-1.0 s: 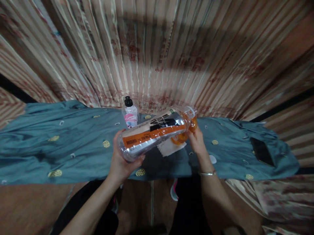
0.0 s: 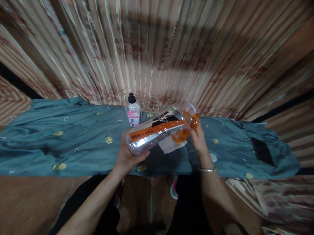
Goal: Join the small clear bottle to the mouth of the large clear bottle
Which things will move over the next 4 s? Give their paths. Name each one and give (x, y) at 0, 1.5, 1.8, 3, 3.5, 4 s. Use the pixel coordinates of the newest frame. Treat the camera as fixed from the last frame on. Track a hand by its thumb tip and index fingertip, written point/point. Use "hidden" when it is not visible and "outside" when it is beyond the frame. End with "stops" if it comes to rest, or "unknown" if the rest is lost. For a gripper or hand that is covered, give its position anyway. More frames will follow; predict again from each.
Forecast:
large clear bottle with orange label: (158, 129) (169, 133) (165, 129) (124, 122) (121, 125) (117, 131)
orange translucent bottle: (185, 131) (191, 124) (187, 124) stops
left hand: (149, 152)/(134, 131) (164, 158)/(156, 141) (165, 159)/(157, 143) (132, 141)/(120, 134) unknown
right hand: (187, 126)/(188, 115) (181, 126)/(188, 116) stops

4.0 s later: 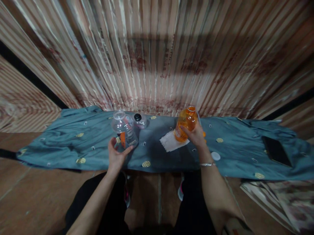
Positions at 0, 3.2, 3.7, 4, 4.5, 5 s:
orange translucent bottle: (186, 124) (185, 123) (185, 123) (185, 122) (178, 122) (174, 124)
left hand: (133, 148)/(118, 140) (149, 119)/(131, 109) (165, 135)/(156, 119) (182, 141)/(171, 122) (188, 132)/(178, 120) (184, 134)/(173, 120)
right hand: (180, 126)/(187, 116) (179, 127)/(187, 114) (179, 126)/(186, 115) (178, 126)/(185, 114) (172, 129)/(180, 113) (190, 123)/(191, 113)

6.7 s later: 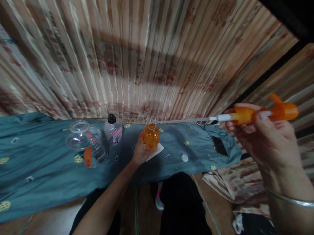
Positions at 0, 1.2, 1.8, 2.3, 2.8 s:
orange pump head with tube: (255, 116) (160, 119) stops
right hand: (251, 112)/(235, 108) (152, 126)/(156, 128) (154, 128)/(153, 124) (154, 129)/(156, 125) (154, 131)/(158, 121)

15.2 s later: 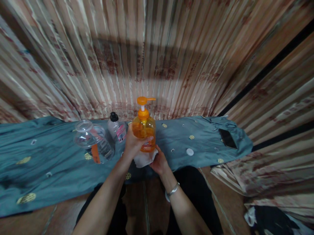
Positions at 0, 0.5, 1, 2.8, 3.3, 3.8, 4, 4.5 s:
orange translucent bottle: hidden (145, 134) (144, 131) (174, 118) stops
orange pump head with tube: hidden (139, 106) (138, 106) (179, 103) (184, 102) stops
white paper tissue: (145, 158) (151, 155) (152, 160) (165, 148) (165, 148) (165, 148) (165, 148) (160, 148)
right hand: (154, 142)/(145, 145) (157, 138)/(152, 139) (157, 147)/(154, 151) (169, 129)/(172, 122) (170, 129)/(172, 123) unknown

